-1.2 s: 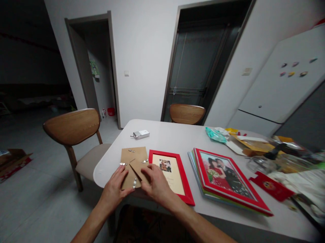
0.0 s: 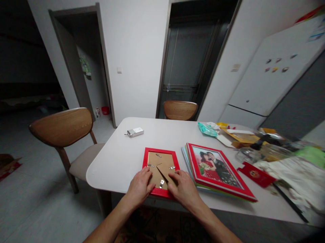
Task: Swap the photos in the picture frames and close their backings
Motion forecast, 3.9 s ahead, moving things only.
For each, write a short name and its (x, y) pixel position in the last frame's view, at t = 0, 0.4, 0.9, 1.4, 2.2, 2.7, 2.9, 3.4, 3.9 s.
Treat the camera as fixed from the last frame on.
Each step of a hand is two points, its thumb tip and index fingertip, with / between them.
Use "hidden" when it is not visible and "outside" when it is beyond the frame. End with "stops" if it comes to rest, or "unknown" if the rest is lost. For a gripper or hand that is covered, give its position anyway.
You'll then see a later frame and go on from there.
red picture frame with purple wedding photo: (161, 171) (159, 170) (159, 171) (160, 171) (159, 172) (159, 174) (160, 174) (160, 173) (178, 155)
left hand: (153, 185)/(154, 174) (159, 197)/(157, 184) (159, 196)/(155, 186) (156, 197)/(155, 184) (156, 199)/(155, 181) (155, 202)/(155, 185) (154, 203)/(154, 186) (156, 196)/(160, 190) (181, 168)/(166, 153)
right hand: (171, 183)/(169, 175) (168, 182)/(163, 176) (162, 190)/(159, 188) (170, 169)/(169, 171) (150, 169)/(147, 170) (155, 155)/(156, 157) (156, 154)/(157, 155) (178, 160)/(174, 156) (191, 166)/(185, 157)

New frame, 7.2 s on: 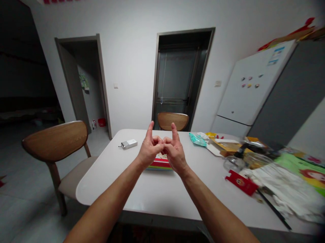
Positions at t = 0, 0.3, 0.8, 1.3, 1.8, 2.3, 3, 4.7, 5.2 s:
red picture frame with purple wedding photo: (160, 157) (160, 157) (155, 151) (158, 157) (180, 190) (163, 207) (161, 200) hidden hidden
brown frame backing board: hidden hidden hidden hidden (178, 190) (163, 207) (161, 200) hidden hidden
purple wedding photo with cream back: (157, 147) (158, 146) (155, 150) (158, 156) hidden hidden hidden hidden hidden
left hand: (167, 144)/(152, 121) (163, 150)/(154, 135) (142, 138)/(151, 154) (150, 163)/(151, 165) (174, 224)/(179, 204) outside/(185, 235) (178, 231)/(177, 230) unknown
right hand: (164, 144)/(173, 123) (164, 148)/(165, 136) (158, 143)/(159, 155) (155, 172)/(155, 168) (197, 172)/(191, 163) (178, 189)/(176, 176) (177, 189)/(174, 179) (241, 154)/(237, 154) unknown

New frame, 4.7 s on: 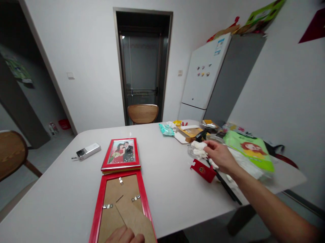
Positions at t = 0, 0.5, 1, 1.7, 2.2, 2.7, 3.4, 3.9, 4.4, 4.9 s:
brown frame backing board: hidden hidden (115, 216) (99, 227) (102, 222) (96, 228) (99, 228) (97, 225) (97, 230) (57, 242)
crumpled white tissue: (199, 148) hidden hidden (188, 174) stops

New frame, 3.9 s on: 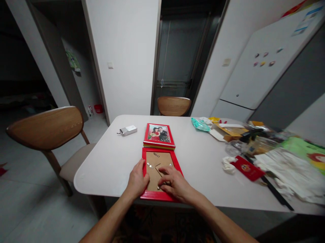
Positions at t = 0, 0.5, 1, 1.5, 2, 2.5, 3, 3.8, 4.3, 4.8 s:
red picture frame with purple wedding photo: (161, 173) (162, 173) (166, 175) (166, 176) (171, 177) (174, 177) stops
brown frame backing board: (160, 171) (162, 172) (144, 169) (126, 172) (123, 173) stops
purple wedding photo with cream back: hidden hidden (167, 173) (167, 173) (169, 172) (148, 170) (152, 174) (151, 170) (163, 169) (180, 176)
left hand: (146, 173)/(146, 159) (148, 170)/(146, 160) (131, 163)/(131, 167) (116, 166)/(112, 159) (189, 205)/(188, 179) (137, 181)/(136, 166) (135, 189)/(136, 176) (148, 193)/(156, 172) (158, 177)/(157, 168) (165, 196)/(166, 178)
right hand: (164, 188)/(158, 187) (165, 175)/(161, 167) (167, 169)/(165, 161) (183, 172)/(182, 160) (185, 169)/(186, 155) (190, 172)/(188, 162) (191, 173)/(190, 165) (159, 169)/(154, 162) (173, 166)/(171, 161) (188, 164)/(181, 157)

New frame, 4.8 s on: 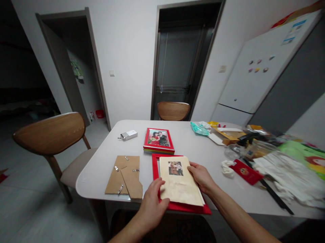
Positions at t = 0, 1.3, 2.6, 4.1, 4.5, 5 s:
red picture frame with purple wedding photo: (177, 182) (177, 182) (177, 182) (166, 178) stops
brown frame backing board: (125, 175) (125, 175) (132, 174) (166, 178) stops
purple wedding photo with cream back: (178, 180) (173, 178) (171, 178) hidden hidden hidden
left hand: (165, 199)/(165, 182) (167, 210)/(172, 198) (130, 197)/(130, 180) (166, 210)/(164, 194) (165, 210)/(163, 197) (165, 209)/(163, 197)
right hand: (186, 168)/(180, 161) (181, 168)/(182, 168) (144, 189)/(139, 174) (176, 177)/(174, 175) (174, 196)/(167, 191) (172, 201)/(165, 198)

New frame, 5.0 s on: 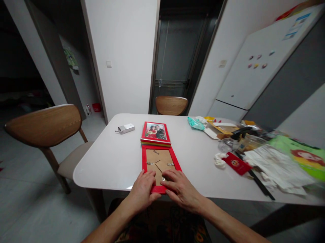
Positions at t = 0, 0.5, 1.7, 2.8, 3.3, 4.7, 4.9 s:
red picture frame with purple wedding photo: (162, 167) (161, 169) (162, 172) (186, 164) (198, 162) stops
purple wedding photo with cream back: hidden hidden hidden (189, 163) (199, 161) stops
red picture frame with red-dress couple photo: (155, 132) (155, 132) (155, 132) (155, 132) (155, 132) (168, 134) (163, 143)
left hand: (160, 197)/(158, 186) (158, 197)/(159, 184) (157, 203)/(156, 185) (181, 180)/(167, 156) (188, 180)/(185, 166) (159, 145)/(157, 139) (157, 141)/(154, 134)
right hand: (167, 189)/(161, 186) (149, 162)/(149, 164) (156, 149)/(158, 152) (197, 166)/(199, 158) (211, 159)/(209, 157) (177, 133)/(176, 135) (169, 162)/(170, 154)

